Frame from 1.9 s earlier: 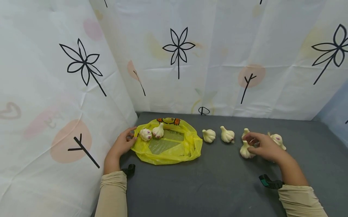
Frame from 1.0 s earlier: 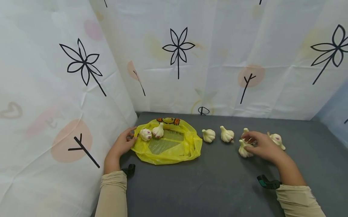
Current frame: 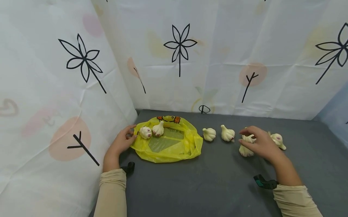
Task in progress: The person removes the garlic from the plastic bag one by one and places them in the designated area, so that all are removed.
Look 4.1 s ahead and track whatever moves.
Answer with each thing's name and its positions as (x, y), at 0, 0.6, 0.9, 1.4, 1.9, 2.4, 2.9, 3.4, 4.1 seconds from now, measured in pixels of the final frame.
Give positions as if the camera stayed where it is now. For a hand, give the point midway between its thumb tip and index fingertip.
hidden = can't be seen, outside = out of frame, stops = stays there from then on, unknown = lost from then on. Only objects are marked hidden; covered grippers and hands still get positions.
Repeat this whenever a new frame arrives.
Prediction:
right hand: (240, 138) (226, 140) (218, 139) (200, 135) (185, 131) (175, 128) (168, 124) (164, 124) (159, 124)

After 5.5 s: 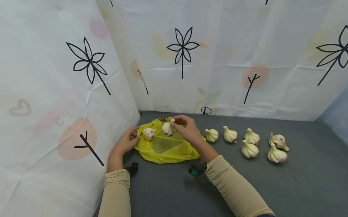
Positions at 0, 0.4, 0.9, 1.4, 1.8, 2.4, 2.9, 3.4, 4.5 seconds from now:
garlic bulb with purple base: (169, 128) (178, 136) (190, 140) (208, 143) (220, 140) (228, 140) (231, 143) (232, 144) (229, 146)
right hand: (170, 122) (177, 128) (189, 133) (206, 137) (218, 136) (226, 134) (227, 136) (228, 138) (226, 141)

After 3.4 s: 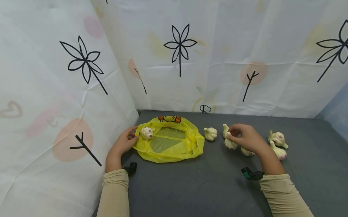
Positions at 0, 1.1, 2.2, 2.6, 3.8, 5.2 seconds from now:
right hand: (227, 136) (225, 140) (226, 142) (223, 140) (174, 132) (149, 131)

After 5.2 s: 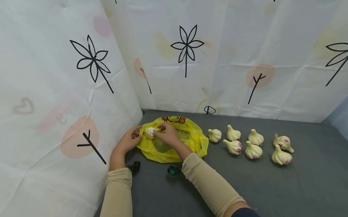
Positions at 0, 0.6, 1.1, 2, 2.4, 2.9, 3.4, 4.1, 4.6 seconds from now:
white garlic bulb with purple spots: (151, 133) (151, 132) (151, 134) (161, 132) (175, 135) (196, 139) (209, 143) (213, 146) (215, 146)
right hand: (154, 131) (152, 132) (153, 133) (162, 133) (176, 136) (198, 141) (211, 144) (215, 147) (217, 144)

